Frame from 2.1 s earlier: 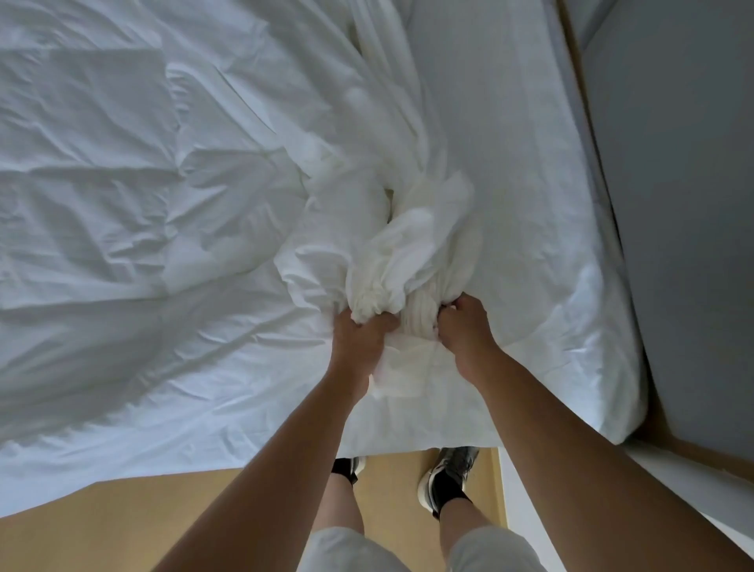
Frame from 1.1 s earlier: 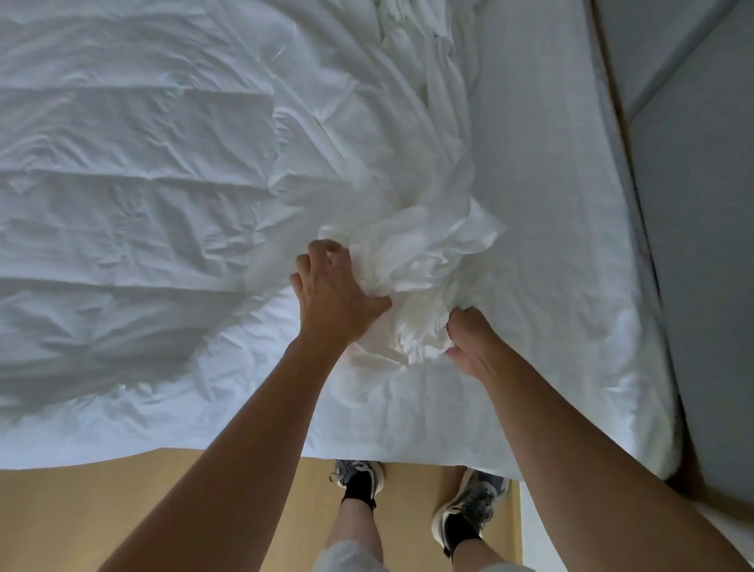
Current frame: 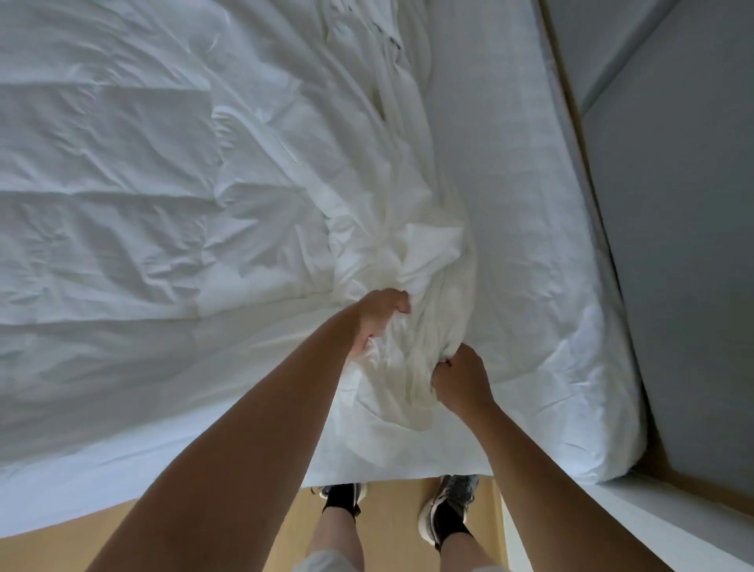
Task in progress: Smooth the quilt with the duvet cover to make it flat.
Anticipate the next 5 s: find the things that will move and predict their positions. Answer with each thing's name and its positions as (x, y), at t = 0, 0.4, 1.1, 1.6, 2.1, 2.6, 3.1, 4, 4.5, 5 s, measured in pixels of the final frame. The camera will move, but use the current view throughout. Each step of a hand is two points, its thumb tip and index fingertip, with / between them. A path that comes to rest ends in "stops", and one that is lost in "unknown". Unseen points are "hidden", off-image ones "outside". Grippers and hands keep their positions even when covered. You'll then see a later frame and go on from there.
white duvet cover: (383, 206) (357, 240) (320, 253) (303, 311) (271, 314) (251, 334) (263, 330) (263, 322) (260, 305) (265, 316)
left hand: (410, 313)/(408, 315) (269, 351)/(273, 344) (246, 361)/(233, 372) (170, 419)/(142, 426) (112, 426)/(0, 405) (279, 485)/(264, 475) (128, 479)/(152, 468) (224, 474)/(242, 470) (329, 513)/(327, 452) (260, 467)/(250, 471)
right hand: (441, 367)/(437, 370) (460, 365)/(462, 368) (380, 355)/(388, 374) (446, 415)/(469, 441) (403, 436)/(420, 473) (466, 438)/(447, 447) (461, 429)/(442, 458) (458, 431)/(441, 460) (467, 427)/(449, 444) (491, 440)/(448, 448)

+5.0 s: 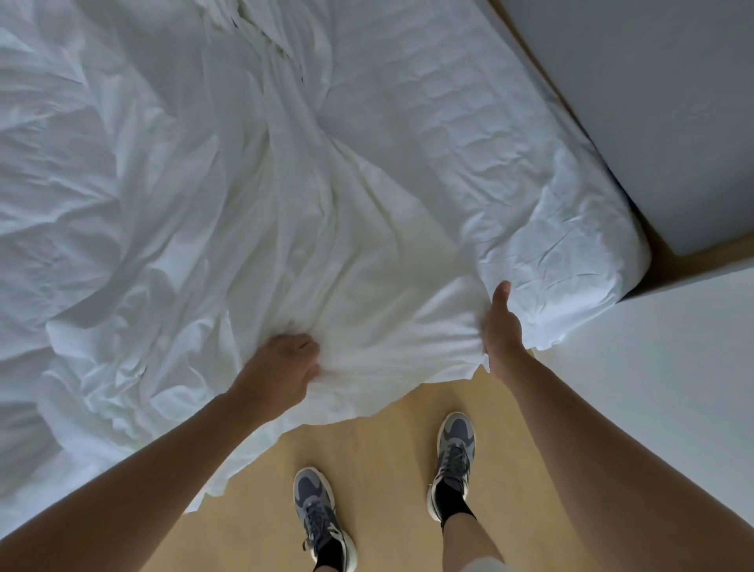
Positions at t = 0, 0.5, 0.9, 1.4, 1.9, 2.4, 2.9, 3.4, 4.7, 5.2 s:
white duvet cover: (265, 236) (257, 247) (249, 241) (252, 248) (241, 268) (206, 283) (219, 275) (136, 295) (210, 286) (189, 288)
left hand: (309, 375)/(301, 373) (360, 361)/(351, 357) (297, 378)/(287, 384) (310, 373)/(318, 368) (249, 373)/(243, 369) (125, 401)/(133, 415) (150, 383)/(161, 397) (2, 407)/outside (217, 356)/(201, 364) (92, 368)/(79, 346)
right hand: (506, 279)/(474, 313) (498, 291)/(473, 319) (460, 294)/(452, 326) (427, 314)/(449, 325) (359, 305)/(375, 295) (212, 371)/(254, 333) (262, 326)/(295, 335) (238, 306)/(273, 314) (389, 313)/(391, 328) (393, 339)/(400, 356)

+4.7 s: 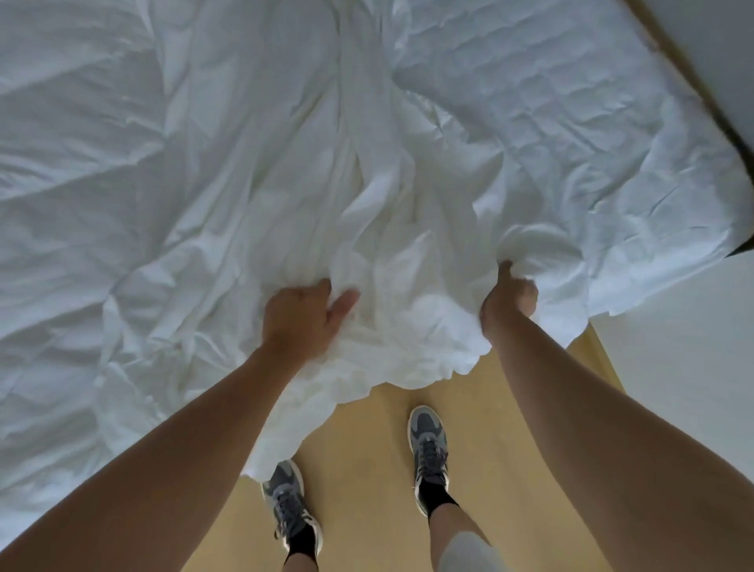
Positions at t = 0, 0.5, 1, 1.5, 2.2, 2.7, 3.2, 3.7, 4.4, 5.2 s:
white duvet cover: (330, 224) (308, 226) (324, 226) (306, 236) (265, 286) (247, 319) (170, 347) (146, 283) (235, 106) (252, 61)
left hand: (355, 290)/(322, 304) (212, 305)/(200, 281) (331, 310)/(299, 333) (219, 271)/(192, 259) (125, 506)/(160, 440) (122, 492)/(119, 478) (80, 486)/(92, 470) (122, 382)/(113, 382) (184, 137)/(219, 167) (224, 121)/(217, 117)
right hand: (508, 259)/(502, 277) (516, 284)/(511, 305) (525, 285)/(512, 305) (485, 285)/(525, 313) (197, 440)/(180, 452) (209, 471)/(204, 473) outside (76, 295)/(112, 254) (214, 138)/(241, 138) (226, 64)/(236, 73)

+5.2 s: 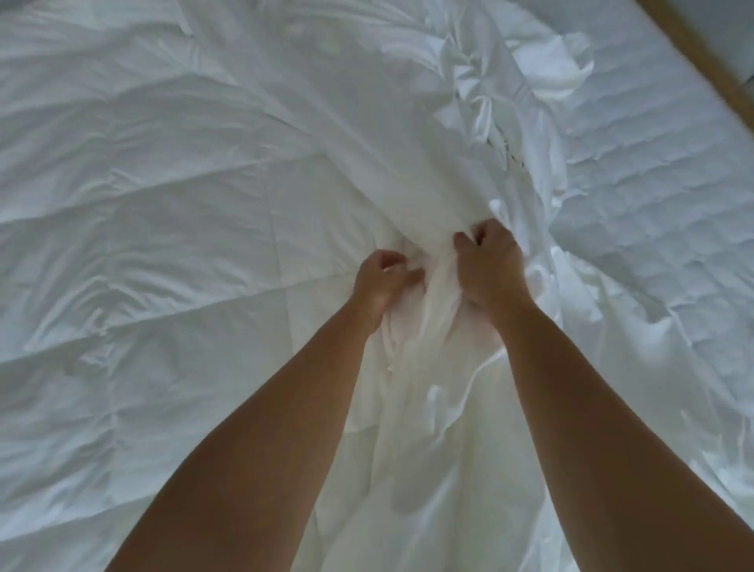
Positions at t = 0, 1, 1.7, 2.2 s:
white duvet cover: (483, 224) (548, 185) (531, 205) (515, 184)
white stitched quilt: (188, 283) (251, 263) (255, 257) (241, 233)
left hand: (425, 271)/(408, 260) (498, 255)/(473, 218) (430, 240)/(434, 205) (473, 215)/(425, 191)
right hand: (463, 230)/(468, 238) (635, 112)/(644, 100) (524, 153)/(542, 158) (518, 199)/(538, 186)

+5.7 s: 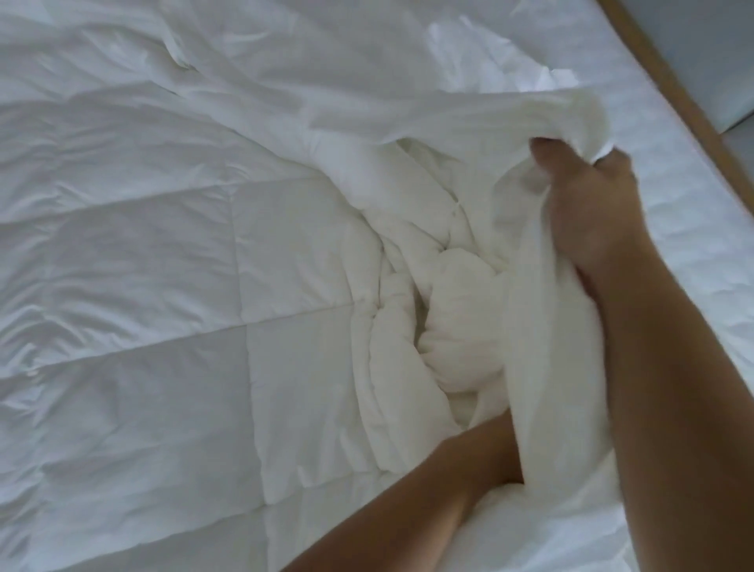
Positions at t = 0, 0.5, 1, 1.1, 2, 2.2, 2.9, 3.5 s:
white duvet cover: (542, 236) (442, 333) (352, 428) (334, 460) outside outside outside outside
white stitched quilt: hidden (108, 320) (108, 320) (108, 320) (108, 320) (108, 320) outside outside
right hand: (535, 142)/(532, 155) (260, 368)/(273, 350) outside/(147, 541) outside outside outside outside outside

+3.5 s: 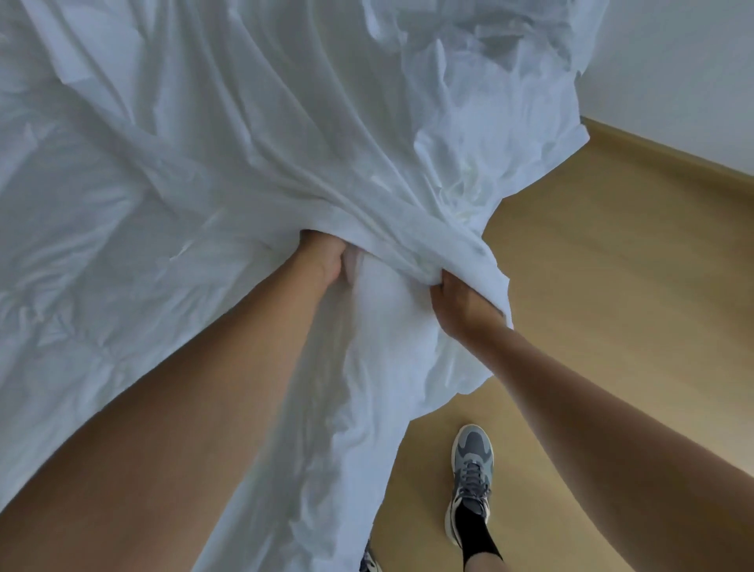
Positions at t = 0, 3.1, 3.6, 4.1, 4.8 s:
white duvet cover: (365, 142) (287, 297) (285, 280) (285, 270) (277, 262)
white stitched quilt: (147, 318) outside stops
left hand: (358, 217)/(359, 212) (299, 453)/(300, 462) (292, 453)/(269, 434) (272, 417)/(245, 441) (341, 317)/(329, 311)
right hand: (438, 273)/(439, 277) (405, 179)/(416, 174) (422, 169)/(434, 167) (431, 169)/(435, 172) (409, 186)/(422, 189)

